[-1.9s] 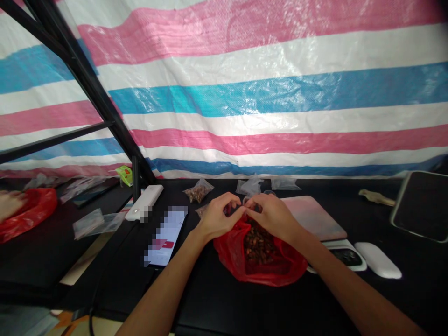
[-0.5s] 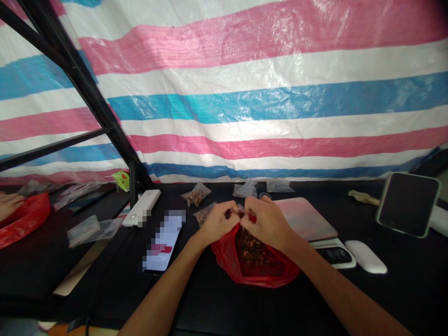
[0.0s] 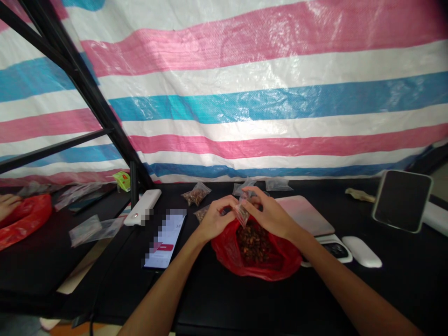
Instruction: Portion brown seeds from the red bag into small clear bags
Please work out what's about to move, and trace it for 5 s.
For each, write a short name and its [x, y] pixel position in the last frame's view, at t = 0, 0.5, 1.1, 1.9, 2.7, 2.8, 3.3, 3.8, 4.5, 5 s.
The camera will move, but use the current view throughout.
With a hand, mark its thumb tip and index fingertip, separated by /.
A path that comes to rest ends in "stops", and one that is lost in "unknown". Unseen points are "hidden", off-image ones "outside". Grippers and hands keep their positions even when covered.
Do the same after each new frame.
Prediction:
small clear zip bag: [243, 211] [250, 216] [254, 219] [259, 226] [249, 209] [252, 199] [266, 181] [257, 189] stops
small clear zip bag: [202, 214] [202, 214] [202, 214] [202, 214] [202, 214] [202, 214] [202, 214] [219, 206] [221, 206] [236, 202]
left hand: [242, 210]/[240, 217] [246, 217]/[246, 208] [260, 239]/[258, 220] [253, 222]/[254, 219] [237, 216]/[236, 221] [236, 211]/[233, 216] [213, 192]/[212, 197] [224, 206]/[222, 206] [223, 215]/[225, 207] [232, 204]/[234, 198]
right hand: [244, 202]/[242, 191] [251, 221]/[243, 199] [255, 225]/[247, 198] [260, 223]/[252, 210] [259, 203]/[257, 196] [261, 192]/[263, 188] [271, 184]/[272, 185] [264, 191]/[260, 186] [266, 189]/[262, 185] [248, 203]/[246, 204]

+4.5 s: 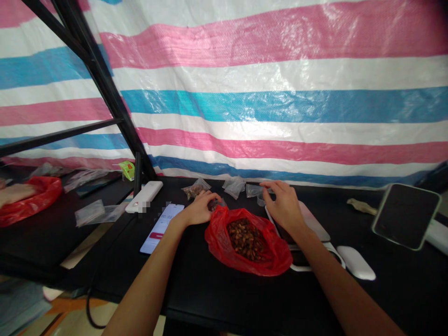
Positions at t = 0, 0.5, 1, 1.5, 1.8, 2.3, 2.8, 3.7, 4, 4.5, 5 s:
red plastic bag of seeds: [247, 241] [247, 241] [247, 241] [247, 241] [247, 241] [247, 241] [247, 241] [243, 243] [241, 236] [242, 238] [241, 233]
small clear zip bag: [216, 202] [230, 198] [228, 205] [233, 206] [238, 203] [245, 201] [250, 202] [242, 215] [242, 213] [244, 211] [239, 213]
left hand: [219, 211]/[221, 204] [228, 202]/[231, 196] [237, 205]/[235, 209] [237, 207]/[235, 212] [236, 204]/[233, 210] [237, 202]/[237, 205] [229, 222]/[232, 212] [222, 213]/[229, 199] [218, 214]/[227, 193] [233, 210]/[234, 203] [232, 205]/[227, 206]
right hand: [264, 190]/[260, 186] [244, 202]/[242, 203] [239, 209]/[241, 212] [245, 207]/[246, 211] [251, 199]/[251, 204] [257, 193]/[250, 186] [242, 212]/[245, 191] [242, 210]/[245, 206] [242, 209]/[246, 206] [242, 209]/[242, 202] [249, 195]/[250, 197]

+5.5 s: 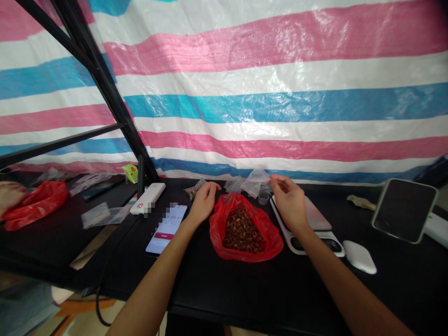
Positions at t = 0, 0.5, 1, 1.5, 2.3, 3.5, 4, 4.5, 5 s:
small clear zip bag: [257, 180] [255, 185] [255, 187] [256, 186] [267, 181] [253, 186] stops
small clear zip bag: [234, 185] [234, 185] [234, 185] [237, 184] [247, 184] [241, 194] [242, 199] [235, 193] [244, 201]
left hand: [217, 184]/[222, 191] [209, 196]/[209, 190] [211, 195]/[213, 189] [239, 186]/[242, 188] [251, 193]/[253, 195] [241, 202]/[245, 196] [247, 199]/[244, 205] [238, 194]/[236, 202] [240, 205]/[238, 209]
right hand: [271, 179]/[271, 178] [268, 189]/[267, 181] [270, 189]/[268, 182] [267, 188]/[263, 184] [278, 181]/[273, 177] [250, 194]/[249, 201] [245, 200]/[247, 208] [253, 190]/[256, 199] [250, 201]/[252, 206]

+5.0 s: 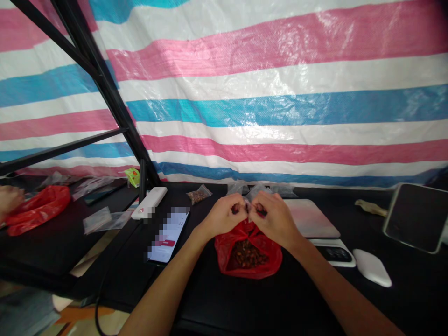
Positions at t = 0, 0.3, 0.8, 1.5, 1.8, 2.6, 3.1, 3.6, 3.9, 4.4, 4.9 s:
small clear zip bag: [247, 207] [245, 202] [254, 199] [250, 207] [248, 214] [249, 213] [277, 183] stops
small clear zip bag: [199, 194] [199, 194] [199, 194] [199, 194] [199, 194] [199, 194] [200, 192] [218, 186] [233, 192] [242, 204] [243, 208]
left hand: [244, 210]/[241, 214] [241, 203]/[240, 210] [240, 225]/[238, 209] [248, 231]/[251, 207] [250, 241]/[250, 221] [249, 225]/[251, 215] [207, 197]/[202, 185] [220, 190]/[222, 183] [235, 197]/[239, 186] [244, 206]/[244, 203] [248, 208]/[246, 213]
right hand: [254, 206]/[256, 212] [257, 195]/[252, 192] [259, 190]/[256, 194] [250, 214]/[246, 186] [248, 218]/[247, 185] [256, 200]/[257, 199] [287, 181]/[291, 180] [286, 186]/[282, 184] [269, 190]/[263, 186] [249, 205]/[248, 208] [246, 210]/[244, 215]

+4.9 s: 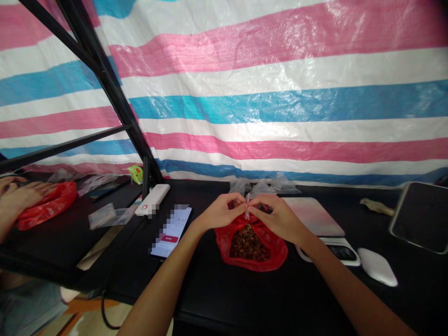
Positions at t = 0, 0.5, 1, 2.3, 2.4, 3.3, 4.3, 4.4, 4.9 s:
small clear zip bag: [246, 205] [248, 206] [254, 200] [253, 210] [253, 211] [252, 216] [252, 188] [260, 181] [275, 187]
left hand: [252, 205]/[249, 210] [249, 206]/[248, 214] [246, 202]/[246, 210] [252, 233]/[259, 211] [252, 235]/[259, 213] [257, 240]/[259, 228] [238, 190]/[240, 181] [233, 183]/[236, 180] [236, 190]/[238, 197]
right hand: [250, 207]/[247, 212] [252, 209]/[251, 215] [262, 192]/[254, 192] [255, 209]/[247, 194] [255, 209]/[247, 193] [254, 208]/[252, 189] [266, 187]/[267, 189] [271, 184]/[275, 186] [268, 191]/[266, 191]

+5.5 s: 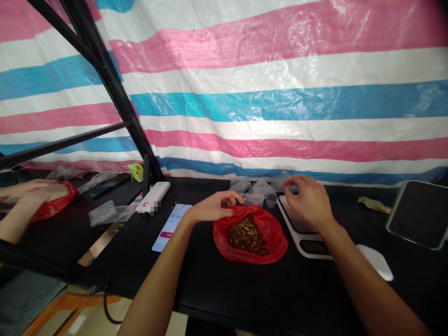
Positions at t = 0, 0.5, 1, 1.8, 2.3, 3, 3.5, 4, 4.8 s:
small clear zip bag: [280, 182] [284, 185] [285, 190] [252, 190] [246, 197] [231, 192] [230, 199] stops
small clear plastic cup: [271, 200] [271, 200] [271, 200] hidden hidden hidden [271, 229] [254, 221] [254, 217]
left hand: [238, 214]/[244, 206] [223, 196]/[231, 188] [231, 209]/[242, 200] [247, 192]/[250, 180] [247, 195]/[245, 189] [242, 202]/[241, 186] [230, 215]/[240, 196] [234, 208]/[239, 193] [237, 210]/[243, 201]
right hand: [289, 187]/[288, 186] [306, 188]/[304, 186] [281, 192]/[280, 184] [258, 198]/[258, 197] [255, 198]/[256, 195] [270, 193]/[270, 183] [268, 241]/[265, 233] [255, 228]/[250, 218] [250, 225]/[243, 213]

